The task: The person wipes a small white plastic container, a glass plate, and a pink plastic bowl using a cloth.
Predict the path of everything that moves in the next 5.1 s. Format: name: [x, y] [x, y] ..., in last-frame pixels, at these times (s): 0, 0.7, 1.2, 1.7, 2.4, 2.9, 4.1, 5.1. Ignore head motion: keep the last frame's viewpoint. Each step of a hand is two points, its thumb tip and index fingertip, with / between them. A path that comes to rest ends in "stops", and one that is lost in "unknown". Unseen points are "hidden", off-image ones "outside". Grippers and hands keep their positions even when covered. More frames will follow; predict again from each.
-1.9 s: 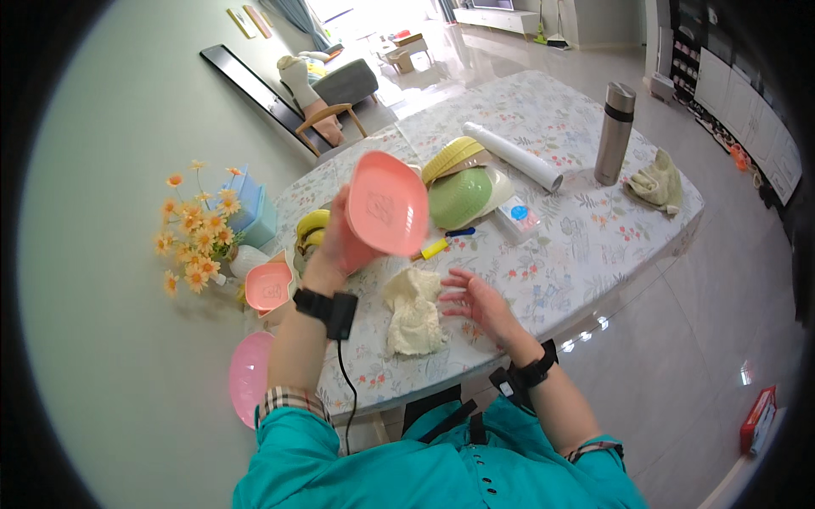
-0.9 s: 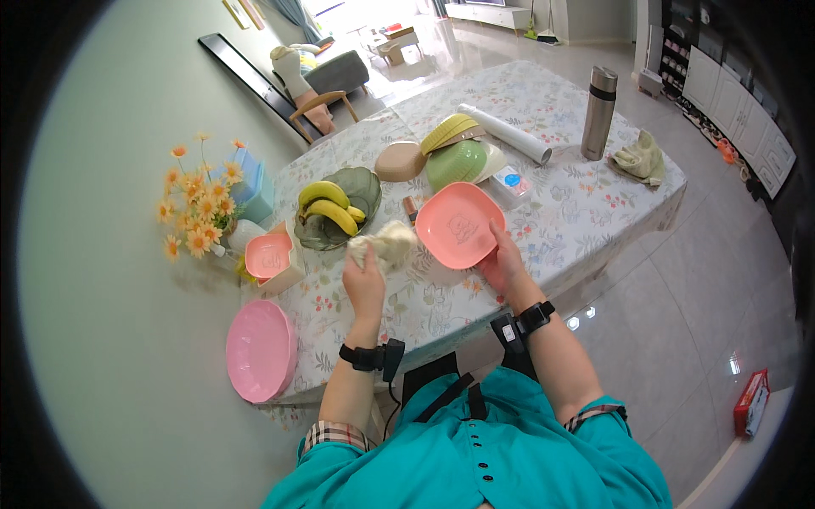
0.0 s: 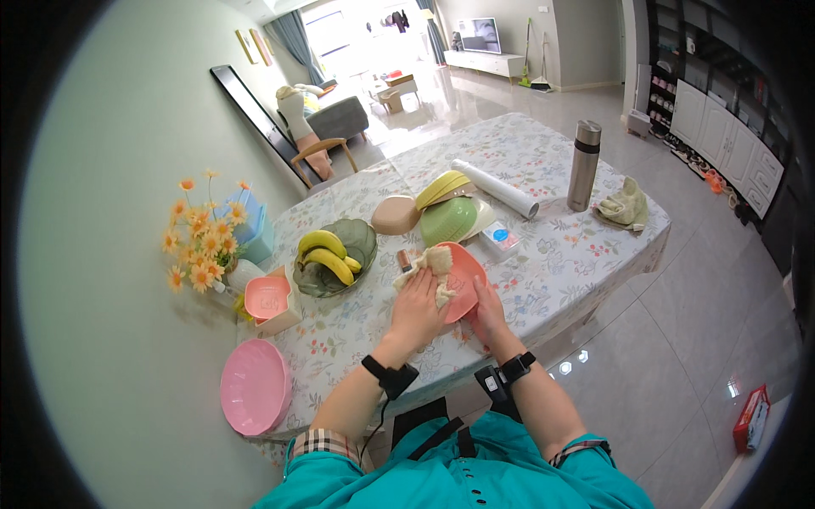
pink square plastic bowl: [452, 281] [446, 288] [441, 293] [446, 288] [438, 294] [447, 317] [453, 320] [455, 311]
cream wiping cloth: [429, 270] [457, 299] [455, 295] [466, 291] [433, 315] [418, 297] stops
left hand: [449, 300]/[437, 272] [481, 328]/[473, 292] [478, 326]/[475, 295] [485, 323]/[482, 293] [429, 336]/[436, 321] [432, 294]/[435, 300] stops
right hand: [477, 276]/[463, 269] [492, 271]/[464, 278] [483, 275]/[461, 278] [490, 273]/[466, 275] [482, 275]/[459, 270] [469, 287]/[465, 298] [471, 288]/[464, 295] [475, 283]/[463, 284]

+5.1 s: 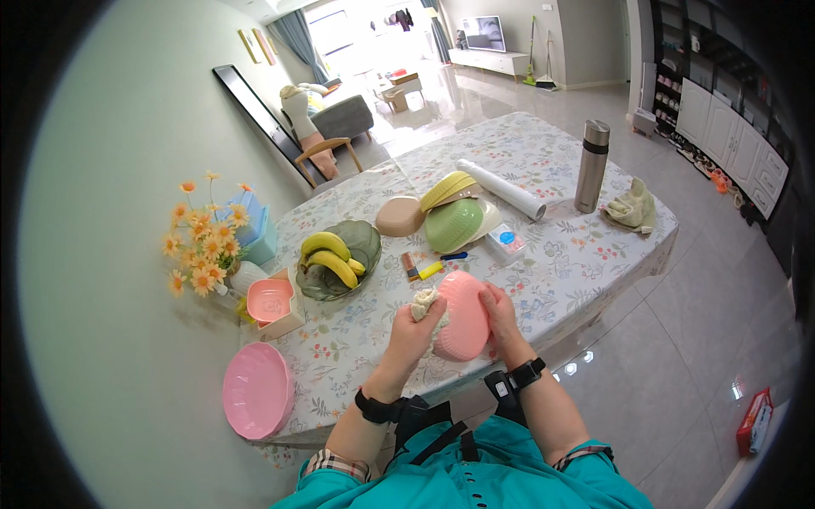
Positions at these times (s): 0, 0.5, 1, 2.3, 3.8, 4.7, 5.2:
pink square plastic bowl: [460, 316] [480, 298] [465, 317] [462, 289] [464, 286] [460, 292] [471, 296]
cream wiping cloth: [427, 307] [461, 340] [438, 316] [430, 279] [442, 269] [426, 276] [437, 284]
left hand: [441, 301]/[446, 306] [474, 332]/[472, 329] [450, 311]/[450, 315] [458, 288]/[437, 264] [461, 276]/[445, 253] [427, 266]/[424, 272] [443, 281]/[438, 273]
right hand: [480, 287]/[468, 288] [509, 275]/[482, 277] [482, 285]/[472, 270] [489, 280]/[474, 277] [504, 275]/[479, 273] [485, 284]/[473, 277] [496, 281]/[485, 274]

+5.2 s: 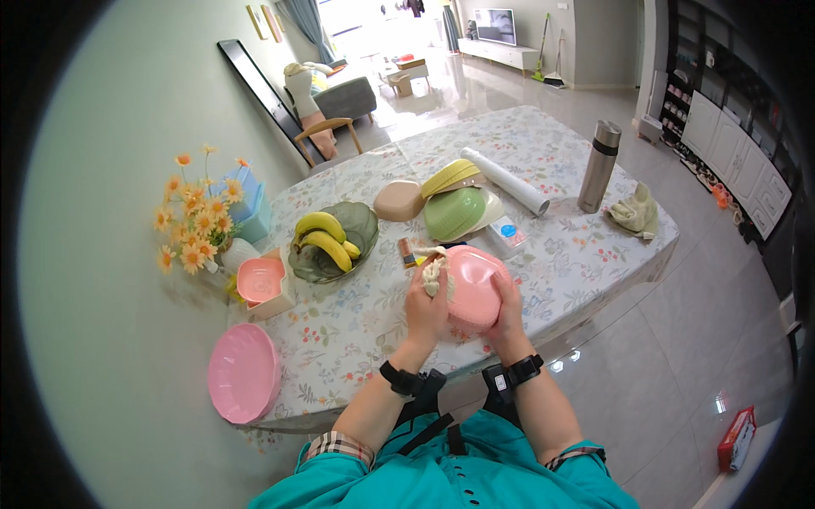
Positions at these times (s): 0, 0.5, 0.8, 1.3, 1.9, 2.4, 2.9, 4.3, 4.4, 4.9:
pink square plastic bowl: [470, 288] [472, 279] [468, 277] [470, 286] [470, 281] [473, 276] [459, 288] [444, 280] [439, 266] [450, 296]
cream wiping cloth: [436, 272] [438, 286] [419, 269] [451, 251] [445, 260] [436, 294] [419, 274] [420, 280] [444, 292] [467, 301]
left hand: [442, 270]/[437, 261] [450, 288]/[429, 266] [419, 249]/[428, 254] [467, 269]/[453, 242] [454, 258]/[437, 241] [429, 279]/[443, 275] [421, 254]/[427, 263] [437, 280]/[428, 267] [449, 297]/[442, 280] [481, 323]/[479, 294]
right hand: [496, 274]/[485, 266] [490, 275]/[486, 264] [480, 281]/[476, 266] [487, 276]/[476, 271] [490, 275]/[480, 268] [502, 269]/[485, 262] [488, 278]/[474, 270] [477, 278]/[482, 258] [489, 276]/[477, 259] [486, 272]/[460, 275]

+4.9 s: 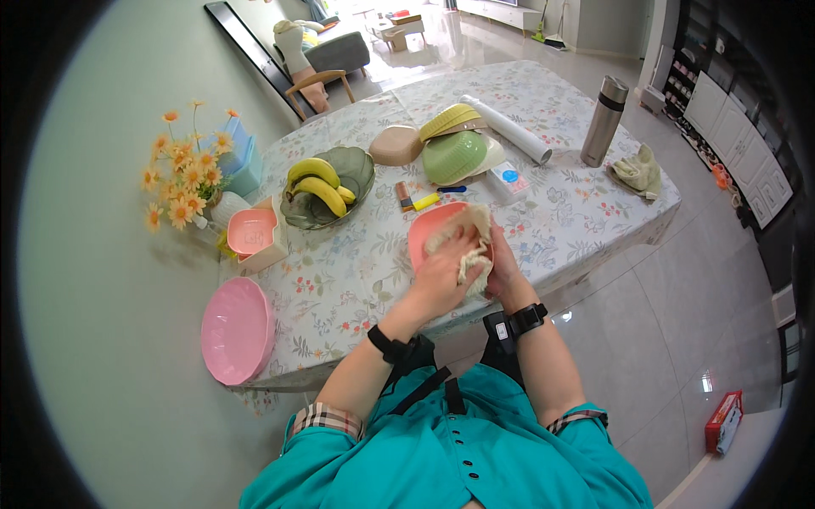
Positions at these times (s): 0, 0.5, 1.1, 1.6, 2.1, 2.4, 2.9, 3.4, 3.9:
pink square plastic bowl: [448, 242] [456, 239] [456, 237] [458, 236] [452, 240] [461, 233] [448, 244] [459, 234] [441, 277]
cream wiping cloth: [466, 246] [447, 248] [465, 220] [445, 254] [466, 228] [486, 250] [434, 270] [395, 251] [371, 248]
left hand: [481, 269]/[478, 239] [466, 277]/[455, 252] [482, 244]/[477, 221] [456, 278]/[449, 261] [480, 251]/[472, 220] [487, 273]/[491, 251] [435, 291]/[439, 271] [414, 272]/[400, 234] [445, 253]/[450, 219]
right hand: [486, 217]/[458, 220] [487, 222]/[463, 220] [488, 220]/[467, 213] [489, 221]/[471, 212] [490, 217]/[464, 215] [505, 219]/[476, 218] [485, 219]/[459, 218] [501, 215]/[471, 209] [470, 232]/[445, 236]

